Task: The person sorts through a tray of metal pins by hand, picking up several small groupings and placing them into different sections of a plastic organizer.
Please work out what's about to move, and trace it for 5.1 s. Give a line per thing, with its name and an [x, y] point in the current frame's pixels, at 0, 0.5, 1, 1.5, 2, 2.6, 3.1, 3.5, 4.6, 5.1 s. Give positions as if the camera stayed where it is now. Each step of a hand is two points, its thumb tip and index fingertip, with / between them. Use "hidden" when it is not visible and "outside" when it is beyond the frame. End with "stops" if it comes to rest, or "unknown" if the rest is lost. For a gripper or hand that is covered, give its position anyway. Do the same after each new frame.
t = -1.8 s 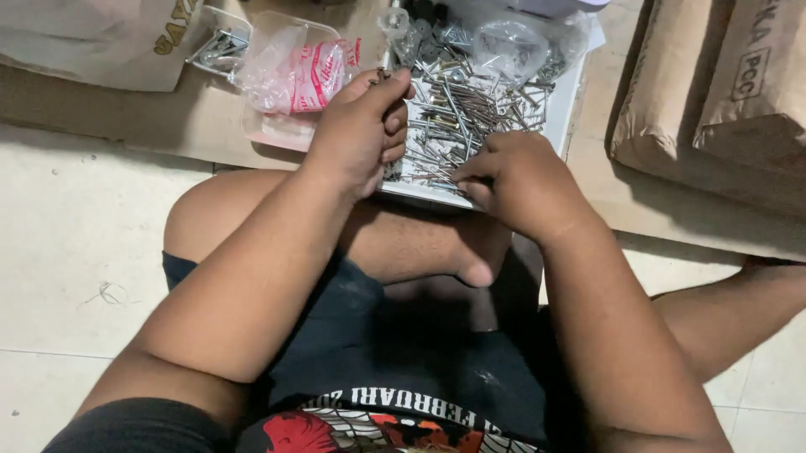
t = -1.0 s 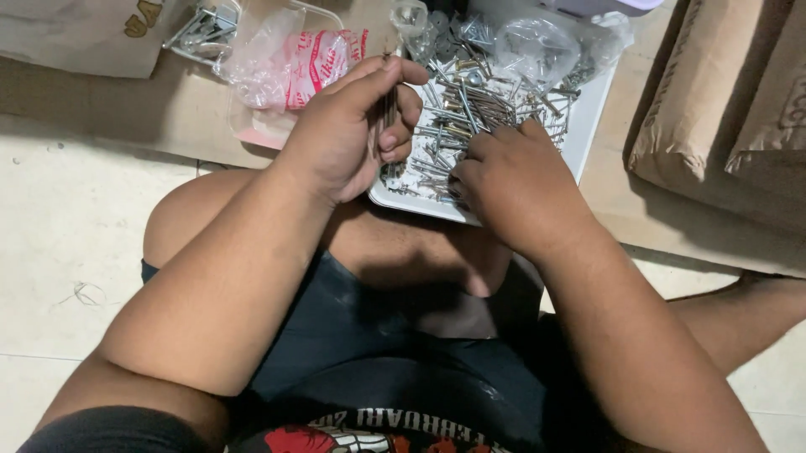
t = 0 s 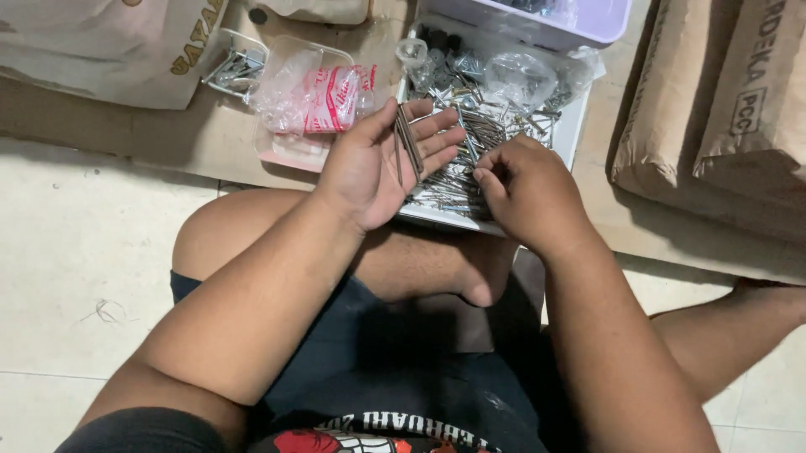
bunch of long brown nails: [408, 141] [400, 136] [433, 157] [445, 168] [442, 171] [400, 114] [411, 130] [409, 169] [458, 182] [403, 153]
left hand: [388, 103]/[425, 106] [375, 96]/[415, 97] [404, 113]/[458, 116] [429, 130]/[478, 129] [444, 142]/[467, 132] [406, 105]/[407, 123] [432, 117]/[422, 137] [425, 119]/[428, 134] [451, 149]/[473, 150] [422, 110]/[406, 138]
right hand: [486, 177]/[489, 175] [470, 187]/[471, 194] [461, 180]/[463, 167] [469, 181]/[466, 175] [457, 180]/[453, 171] [549, 198]/[561, 200] [488, 213]/[491, 203] [493, 200]/[493, 193] [474, 179]/[498, 173] [503, 168]/[513, 161]

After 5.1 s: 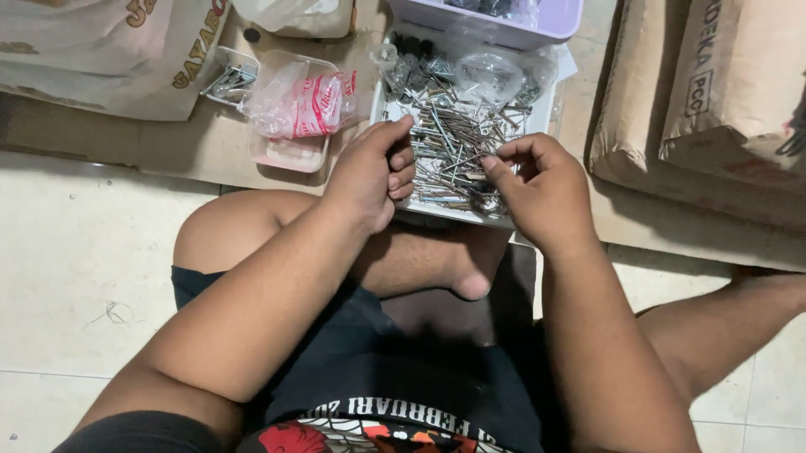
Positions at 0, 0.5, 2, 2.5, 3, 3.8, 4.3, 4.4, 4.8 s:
bunch of long brown nails: [393, 154] [388, 144] [436, 172] [436, 175] [435, 176] [464, 217] [480, 237] [483, 241] [495, 257]
left hand: [408, 113]/[394, 139] [390, 95]/[395, 130] [443, 150]/[456, 128] [442, 150]/[456, 130] [439, 151]/[453, 134] [504, 216]/[492, 216] [494, 248]/[506, 235] [494, 247]/[494, 241] [503, 267]/[501, 250]
right hand: [491, 165]/[500, 158] [473, 207]/[473, 194] [447, 179]/[449, 171] [448, 183]/[453, 174] [448, 179]/[453, 171] [486, 187]/[452, 194] [494, 219]/[471, 232] [494, 223]/[471, 234] [514, 239]/[499, 256]

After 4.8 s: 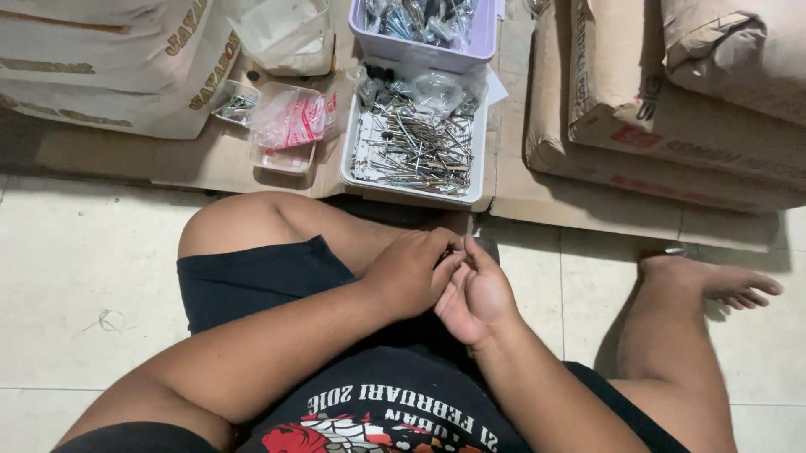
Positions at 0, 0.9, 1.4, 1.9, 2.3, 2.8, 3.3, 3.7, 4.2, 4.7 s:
bunch of long brown nails: [450, 254] [446, 157] [409, 149] [388, 146] [408, 152] [425, 157] [420, 165] [406, 145] [387, 137] [385, 137]
left hand: [457, 262]/[455, 248] [446, 133]/[456, 130] [404, 124]/[422, 129] [386, 119]/[398, 124] [402, 121]/[423, 134] [419, 129]/[440, 137] [425, 149]/[435, 150] [411, 129]/[417, 127] [390, 105]/[397, 119] [386, 101]/[393, 119]
right hand: [469, 240]/[456, 254] [460, 176]/[456, 168] [461, 155]/[457, 141] [482, 170]/[480, 165] [466, 165]/[464, 161] [446, 165]/[441, 159] [438, 173]/[437, 163] [516, 162]/[518, 153] [481, 186]/[480, 176] [478, 201]/[483, 196]

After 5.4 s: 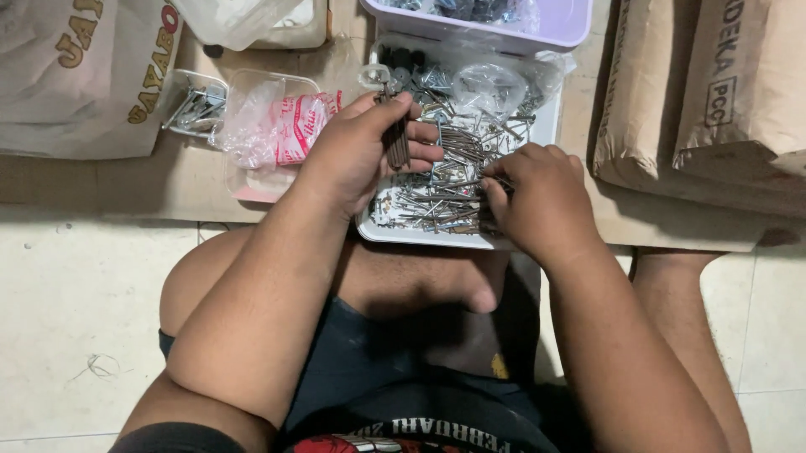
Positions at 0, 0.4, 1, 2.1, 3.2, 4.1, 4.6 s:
bunch of long brown nails: [395, 133] [417, 153] [423, 158] [451, 165] [410, 127] [397, 112] [411, 121]
left hand: [399, 92]/[406, 108] [427, 117]/[431, 128] [425, 122]/[437, 134] [435, 125]/[467, 140] [432, 116]/[425, 135] [423, 107]/[404, 129] [433, 120]/[430, 145]
right hand: [489, 188]/[494, 178] [518, 149]/[525, 146] [533, 171]/[534, 176] [488, 188]/[480, 189] [495, 162]/[493, 145] [578, 176]/[578, 169] [510, 199]/[505, 183]

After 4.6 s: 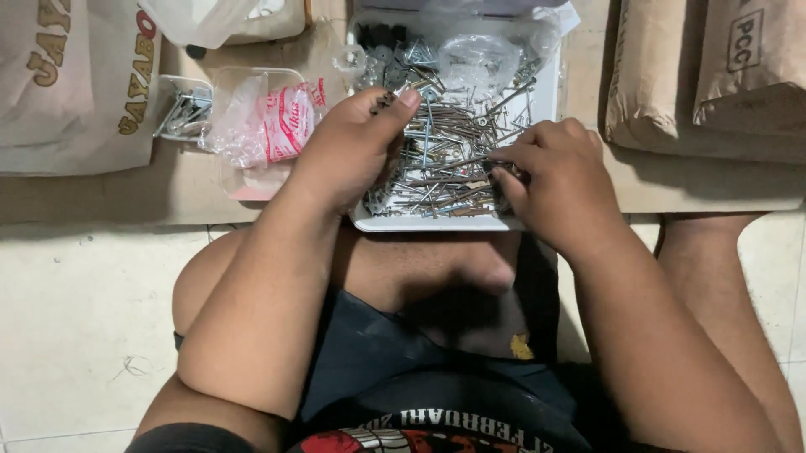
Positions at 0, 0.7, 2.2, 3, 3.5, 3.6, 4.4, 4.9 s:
bunch of long brown nails: [384, 103] [412, 145] [373, 127] [383, 154] [399, 149] [416, 159] [434, 163] [377, 122]
single long brown nail: [463, 164] [461, 124] hidden hidden hidden hidden hidden hidden
single long brown nail: hidden hidden hidden [449, 179] [476, 154] [467, 154] [445, 164] hidden
left hand: [406, 99]/[408, 126] [394, 103]/[424, 112] [379, 84]/[378, 122] [392, 95]/[400, 122] [400, 109]/[417, 119] [419, 123]/[442, 127] [437, 139]/[454, 122] [370, 86]/[395, 80]
right hand: [502, 175]/[496, 159] [474, 157]/[468, 155] [511, 204]/[511, 183] [491, 194]/[490, 182] [509, 165]/[502, 159] [496, 163]/[491, 155] [462, 157]/[458, 154] [479, 193]/[477, 184]

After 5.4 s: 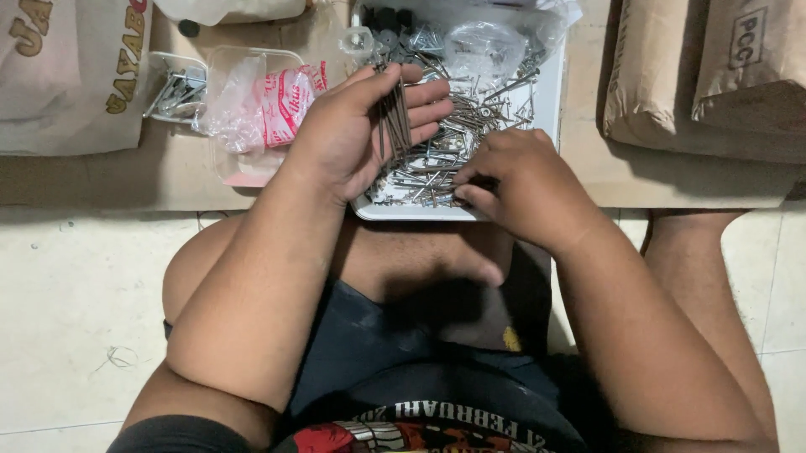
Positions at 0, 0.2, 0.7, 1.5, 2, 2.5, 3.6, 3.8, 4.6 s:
bunch of long brown nails: [394, 117] [404, 126] [407, 143] [466, 241] [423, 253] hidden [408, 185] [342, 177] [412, 193]
single long brown nail: [435, 187] [444, 167] [479, 162] [478, 238] hidden hidden hidden hidden hidden
left hand: [389, 76]/[415, 73] [401, 85]/[427, 88] [403, 96]/[423, 99] [473, 215]/[485, 204] [424, 217]/[437, 219] [440, 212]/[406, 258] [402, 126]/[414, 143] [331, 116]/[354, 130] [420, 168]/[429, 152]
right hand: [464, 198]/[467, 189] [483, 173]/[483, 161] [507, 169]/[509, 154] [479, 240]/[487, 216] [510, 137]/[506, 134] [656, 178]/[700, 185] [381, 385]/[375, 336] [363, 343]/[333, 298] [428, 205]/[433, 201]

